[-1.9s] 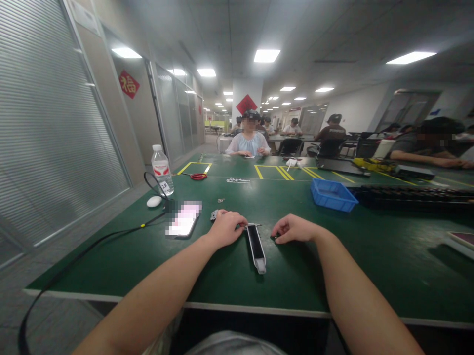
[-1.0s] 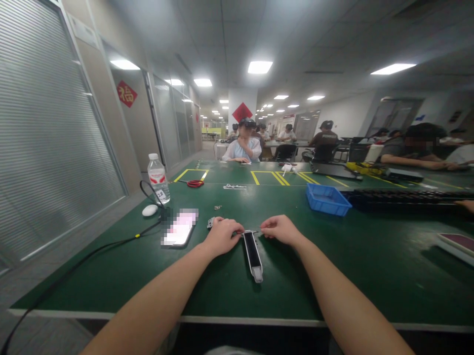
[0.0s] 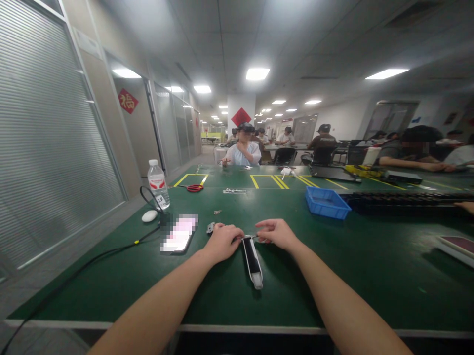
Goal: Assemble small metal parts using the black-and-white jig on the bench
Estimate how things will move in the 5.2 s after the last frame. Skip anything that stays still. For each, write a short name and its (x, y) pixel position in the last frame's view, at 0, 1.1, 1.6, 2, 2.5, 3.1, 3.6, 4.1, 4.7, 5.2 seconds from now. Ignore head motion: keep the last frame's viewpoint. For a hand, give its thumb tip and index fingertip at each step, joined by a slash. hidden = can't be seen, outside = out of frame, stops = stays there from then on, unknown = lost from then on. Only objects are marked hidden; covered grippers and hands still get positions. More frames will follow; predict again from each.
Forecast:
left hand: (239, 239)/(244, 240) (240, 239)/(244, 239) (240, 240)/(244, 240) (240, 240)/(244, 240) (240, 240)/(244, 240) (240, 240)/(244, 240) (240, 240)/(244, 240) (240, 240)/(245, 240) (240, 241)/(245, 238) (211, 220)/(216, 215)

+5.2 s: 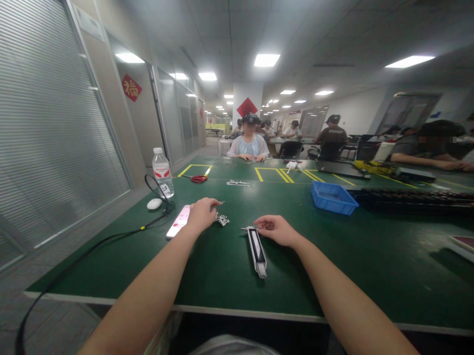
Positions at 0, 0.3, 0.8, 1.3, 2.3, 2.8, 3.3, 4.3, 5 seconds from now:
small metal nut: hidden hidden hidden hidden hidden (218, 219) (222, 217) (222, 220) (230, 226)
left hand: (215, 209)/(219, 205) (225, 218)/(223, 211) (222, 225)/(225, 216) (216, 217)/(222, 210) (214, 216)/(218, 215) (215, 215)/(215, 217) (223, 213)/(219, 215) (227, 224)/(228, 223) (229, 228)/(228, 227)

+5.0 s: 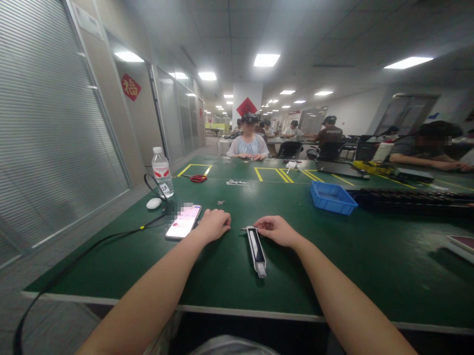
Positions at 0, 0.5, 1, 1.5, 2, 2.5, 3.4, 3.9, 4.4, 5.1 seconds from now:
small metal nut: (230, 226) (241, 227) (241, 228) stops
left hand: (229, 227)/(228, 227) (238, 229)/(240, 229) (238, 229)/(240, 230) (240, 229)/(241, 229) (240, 229)/(242, 229) (240, 230)/(241, 230) (239, 229)/(241, 229) (240, 233)/(241, 230) (244, 232)/(242, 229) (246, 233)/(246, 227)

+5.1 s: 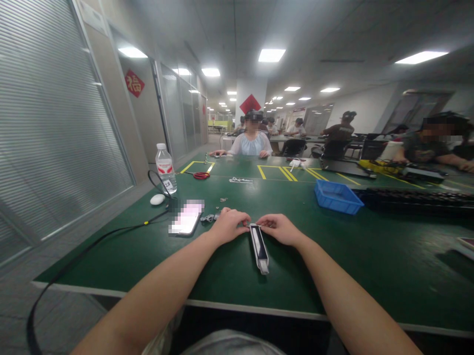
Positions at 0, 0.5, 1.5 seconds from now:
left hand: (249, 230)/(249, 224) (246, 228)/(250, 223) (233, 222)/(241, 207)

